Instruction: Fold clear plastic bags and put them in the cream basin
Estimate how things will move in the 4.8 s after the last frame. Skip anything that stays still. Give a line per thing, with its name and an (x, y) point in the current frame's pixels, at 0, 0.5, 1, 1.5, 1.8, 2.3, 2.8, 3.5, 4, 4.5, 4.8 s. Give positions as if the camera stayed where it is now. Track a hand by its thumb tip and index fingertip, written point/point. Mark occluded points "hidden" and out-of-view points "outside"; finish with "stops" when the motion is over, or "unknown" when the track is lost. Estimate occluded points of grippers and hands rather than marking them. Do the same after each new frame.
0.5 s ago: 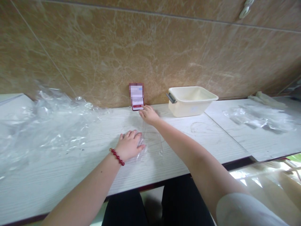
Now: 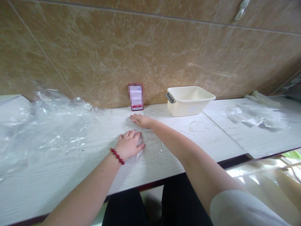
right hand: (134, 121)/(130, 117) (156, 132)/(158, 131) (149, 128)/(150, 129) (153, 126)/(153, 123) (164, 122)/(162, 122) (157, 121)/(153, 118) (161, 118)/(157, 116) (160, 127)/(161, 123) (164, 125)/(164, 127) (156, 129)/(153, 121) (152, 133)/(149, 126)

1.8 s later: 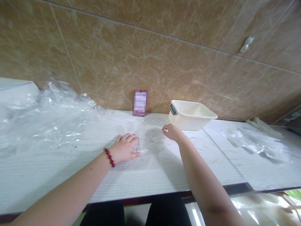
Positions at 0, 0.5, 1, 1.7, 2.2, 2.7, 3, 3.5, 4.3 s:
left hand: (141, 154)/(139, 139) (141, 154)/(140, 139) (142, 152)/(140, 137) (142, 160)/(142, 139) (149, 165)/(152, 147) (146, 140)/(147, 132) (146, 136)/(147, 132) (146, 141)/(146, 140) (143, 142)/(146, 139)
right hand: (163, 132)/(161, 132) (157, 130)/(153, 126) (160, 128)/(157, 125) (159, 137)/(160, 133) (163, 135)/(163, 137) (154, 138)/(152, 130) (149, 142)/(147, 134) (158, 138)/(155, 136) (153, 151)/(152, 139)

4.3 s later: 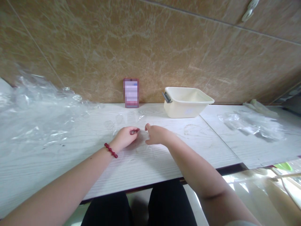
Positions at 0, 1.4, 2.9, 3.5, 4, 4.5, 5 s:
clear plastic bag: (139, 135) (139, 135) (129, 136) (130, 136) (127, 136) stops
left hand: (137, 134)/(141, 131) (135, 136)/(140, 130) (102, 123)/(100, 123) (110, 123)/(108, 124) (116, 120)/(115, 120) (121, 129)/(118, 120) (118, 130)/(118, 126)
right hand: (148, 142)/(146, 130) (151, 141)/(146, 130) (149, 133)/(147, 125) (147, 128)/(147, 123) (125, 126)/(121, 117) (123, 119)/(120, 117) (133, 125)/(129, 125)

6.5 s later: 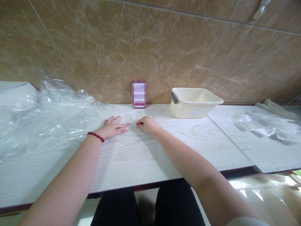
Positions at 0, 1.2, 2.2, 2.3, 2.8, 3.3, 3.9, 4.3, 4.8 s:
clear plastic bag: (135, 137) (136, 136) (136, 156) (137, 159) (140, 174) (136, 154) (138, 144) (137, 144) (140, 144)
left hand: (126, 130)/(126, 125) (125, 127)/(128, 121) (118, 193)/(134, 154) (122, 194)/(135, 163) (123, 192)/(134, 184) (126, 145)/(125, 142) (131, 138)/(126, 134) (128, 139)/(127, 134) (132, 139)/(131, 132)
right hand: (138, 126)/(136, 125) (142, 120)/(141, 119) (157, 172)/(153, 170) (159, 180)/(155, 178) (164, 194)/(152, 179) (153, 149)/(154, 148) (154, 139)/(155, 130) (158, 139)/(155, 130) (162, 131)/(159, 127)

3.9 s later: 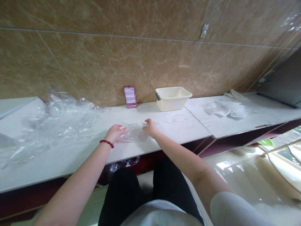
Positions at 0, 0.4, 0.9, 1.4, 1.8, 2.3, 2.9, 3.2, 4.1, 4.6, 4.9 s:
left hand: (128, 129)/(123, 127) (126, 130)/(124, 127) (128, 130)/(127, 125) (129, 131)/(127, 126) (124, 129)/(125, 124) (131, 139)/(129, 132) (131, 139)/(128, 131) (132, 138)/(129, 131) (137, 145)/(135, 135) (128, 145)/(124, 136) (139, 145)/(137, 135)
right hand: (145, 128)/(145, 122) (147, 128)/(145, 122) (150, 122)/(148, 119) (137, 131)/(136, 125) (134, 136)/(137, 127) (135, 133)/(137, 126) (137, 120)/(137, 120) (138, 124)/(135, 123) (140, 151)/(137, 138) (147, 143)/(143, 138) (145, 142)/(144, 142)

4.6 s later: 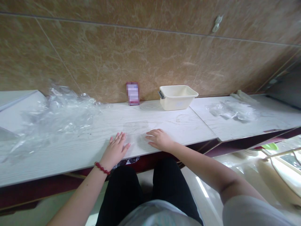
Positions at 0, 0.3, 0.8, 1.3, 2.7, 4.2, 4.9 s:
clear plastic bag: (136, 134) (136, 133) (142, 131) (136, 126) (136, 120) (136, 116) (139, 121)
left hand: (129, 145)/(125, 135) (141, 145)/(139, 134) (137, 136)/(141, 131) (130, 120)/(135, 120) (130, 118)/(132, 115) (132, 118)/(130, 113) (138, 125)/(139, 117)
right hand: (149, 143)/(146, 138) (147, 142)/(146, 142) (151, 128)/(149, 124) (154, 111)/(143, 120) (144, 115)/(142, 114) (144, 112)/(146, 114) (133, 125)/(134, 118)

